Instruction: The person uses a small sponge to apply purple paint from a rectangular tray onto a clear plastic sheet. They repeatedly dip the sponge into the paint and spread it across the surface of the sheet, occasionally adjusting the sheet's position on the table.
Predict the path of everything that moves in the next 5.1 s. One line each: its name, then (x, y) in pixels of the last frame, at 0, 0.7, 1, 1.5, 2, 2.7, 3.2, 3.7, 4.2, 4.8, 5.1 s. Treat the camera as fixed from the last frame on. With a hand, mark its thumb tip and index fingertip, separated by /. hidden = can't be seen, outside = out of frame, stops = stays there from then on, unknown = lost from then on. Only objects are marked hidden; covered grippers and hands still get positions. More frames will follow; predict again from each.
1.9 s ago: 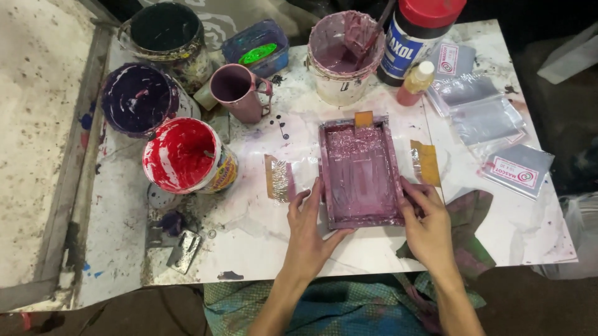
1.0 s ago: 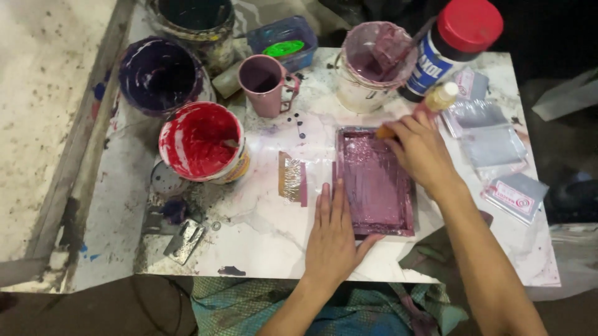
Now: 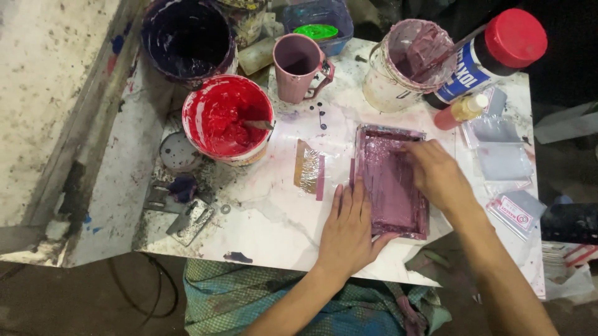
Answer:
rectangular purple paint tray (screen frame): (392, 182) (393, 180) (391, 179) (392, 179) (393, 178) (395, 182) (394, 181) (397, 182) (397, 184) (406, 181) (413, 184)
small orange sponge squeegee: (400, 149) (392, 175) (392, 195) (384, 207) (395, 201) (408, 152) (413, 149) (450, 140) stops
clear plastic sheet with purple stripes: (332, 172) (332, 172) (332, 172) (332, 172) (332, 172) (332, 172) (332, 172) (332, 172) (336, 178) (342, 183) (352, 189)
left hand: (400, 237)/(366, 192) (399, 235)/(366, 189) (400, 235)/(367, 189) (401, 236)/(368, 188) (400, 235)/(368, 188) (401, 236)/(368, 189) (401, 235)/(368, 189) (403, 238)/(369, 188) (308, 182)/(314, 156) (293, 182)/(312, 157) (302, 178)/(305, 153)
right hand: (416, 155)/(401, 149) (403, 179)/(391, 175) (400, 200)/(395, 195) (394, 213)/(387, 209) (401, 212)/(392, 209) (409, 157)/(410, 150) (412, 153)/(411, 147) (441, 137)/(443, 103) (360, 231)/(447, 194) (377, 228)/(453, 192) (390, 231)/(459, 196)

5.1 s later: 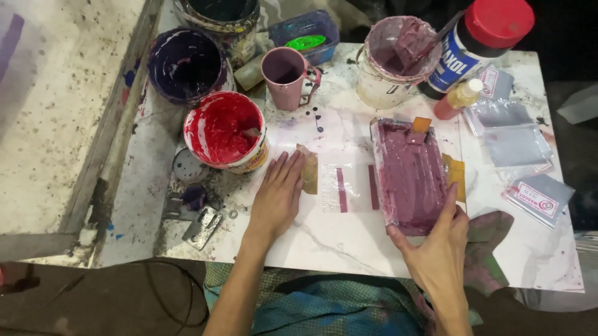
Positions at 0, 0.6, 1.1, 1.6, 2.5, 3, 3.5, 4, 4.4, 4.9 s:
rectangular purple paint tray (screen frame): (410, 176) (410, 176) (432, 173) (439, 178) (447, 181) (473, 184) (411, 188) stops
clear plastic sheet with purple stripes: (353, 189) (352, 189) (374, 183) (380, 185) (370, 183) (353, 182) (337, 183) stops
dark olive cloth rag: (483, 248) (483, 248) (483, 248) (483, 248) (483, 248) (483, 248) (483, 248) (483, 248) (487, 233) (484, 238)
left hand: (301, 180)/(303, 156) (320, 191)/(320, 163) (321, 188)/(315, 156) (344, 193)/(344, 166) (329, 190)/(329, 162) (295, 192)/(298, 165) (298, 194)/(300, 166) (297, 193)/(299, 166) (293, 194)/(293, 165) (292, 194)/(299, 168)
right hand: (390, 226)/(460, 185) (391, 224)/(460, 183) (414, 230)/(483, 188) (419, 230)/(488, 193) (440, 244)/(493, 197) (447, 247)/(517, 209) (379, 236)/(447, 201) (372, 237)/(446, 200) (457, 249)/(500, 225) (460, 257)/(479, 225)

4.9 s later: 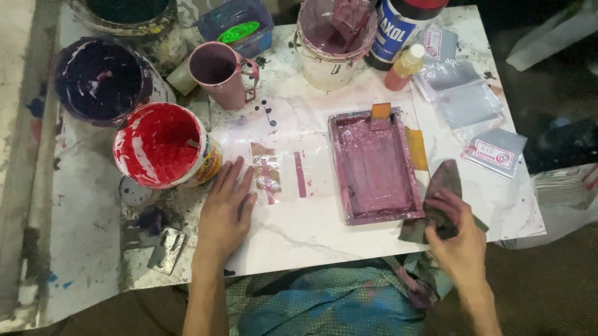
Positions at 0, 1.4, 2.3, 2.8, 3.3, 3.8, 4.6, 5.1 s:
rectangular purple paint tray (screen frame): (376, 167) (375, 166) (370, 166) (369, 166) (373, 166) (375, 167) (373, 167) (407, 170)
small orange sponge squeegee: (381, 116) (367, 146) (378, 201) (367, 181) (370, 156) (388, 126) outside outside
clear plastic sheet with purple stripes: (296, 175) (296, 175) (296, 175) (296, 175) (296, 175) (296, 175) (297, 174) (317, 171)
dark olive cloth rag: (443, 205) (468, 208) stops
left hand: (251, 196)/(254, 168) (384, 219)/(344, 173) (383, 218)/(344, 173) (386, 219)/(344, 172) (386, 219)/(344, 172) (387, 220)/(345, 173) (260, 185)/(254, 160) (245, 185)/(246, 154)
right hand: (428, 225)/(441, 191) (384, 159)/(369, 145) (395, 211)/(381, 199) (381, 190)/(372, 180) (387, 167)/(371, 155) (391, 131)/(383, 115) (335, 221)/(407, 169) (398, 222)/(464, 163)

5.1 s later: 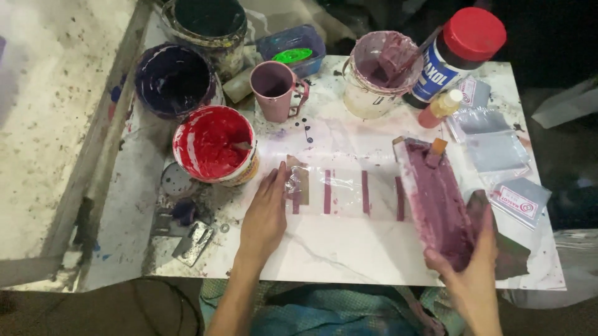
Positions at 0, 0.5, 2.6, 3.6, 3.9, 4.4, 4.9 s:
rectangular purple paint tray (screen frame): (435, 203) (392, 67) (379, 68) stops
dark olive cloth rag: (500, 243) (500, 243) (500, 243) (500, 243) (493, 241) (447, 250) (408, 241)
right hand: (425, 251)/(493, 205) (366, 122)/(448, 48) (422, 183)/(427, 157) (502, 167)/(512, 152) (480, 225)/(496, 219) (433, 248)/(433, 235) (411, 238)/(421, 257)

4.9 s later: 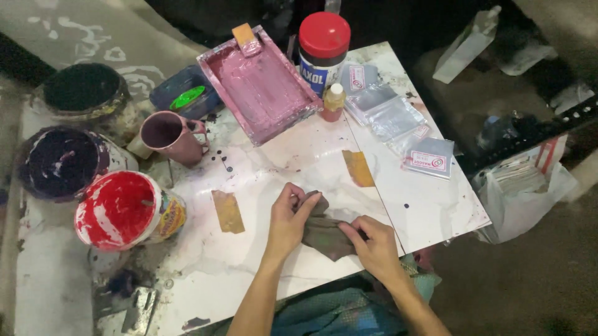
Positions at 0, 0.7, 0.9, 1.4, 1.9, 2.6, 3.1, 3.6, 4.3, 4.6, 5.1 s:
plain clear plastic sheet: hidden hidden hidden hidden hidden hidden hidden (394, 129) (406, 125) (432, 116) (342, 187)
dark olive cloth rag: (327, 233) (318, 247) (321, 236) (324, 257) (327, 244) (323, 234) (329, 232) (389, 203) stops
left hand: (318, 196)/(304, 206) (321, 214)/(318, 197) (310, 203)/(311, 190) (301, 198)/(301, 201) (309, 208)/(302, 205) (310, 199)/(303, 202) (309, 201)/(306, 194) (310, 199)/(315, 193) (306, 198)/(313, 196) (306, 198)/(313, 196) (311, 218)/(303, 181)
right hand: (343, 227)/(358, 240) (368, 211)/(371, 232) (369, 209)/(364, 210) (370, 209)/(368, 217) (359, 217)/(362, 203) (373, 209)/(371, 210) (387, 197)/(383, 195) (395, 141)/(394, 122) (414, 120)/(418, 120) (445, 110)/(454, 99) (368, 176)/(372, 171)

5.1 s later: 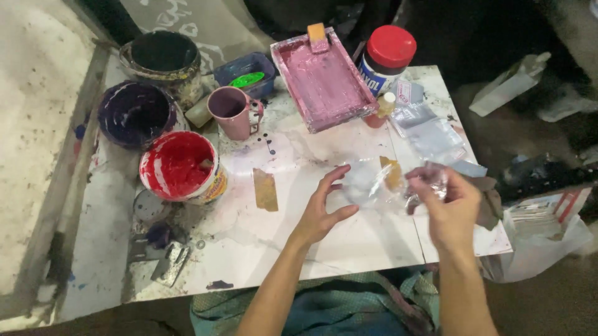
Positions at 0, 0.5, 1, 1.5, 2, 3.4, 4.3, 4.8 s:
plain clear plastic sheet: (388, 185) (345, 226) (316, 242) (325, 192) (330, 188) (334, 208) (325, 194) (331, 188)
left hand: (355, 207)/(351, 173) (303, 216)/(303, 221) (271, 210)/(271, 215) (265, 176)/(265, 179) (266, 178)/(265, 175) (269, 213)/(275, 212) (266, 198)/(262, 189) (268, 197)/(272, 183)
right hand: (416, 179)/(419, 175) (373, 223)/(391, 215) (357, 254)/(353, 247) (378, 174)/(381, 168) (385, 173)/(390, 160) (394, 188)/(394, 185) (390, 183)/(397, 172) (397, 180)/(402, 173)

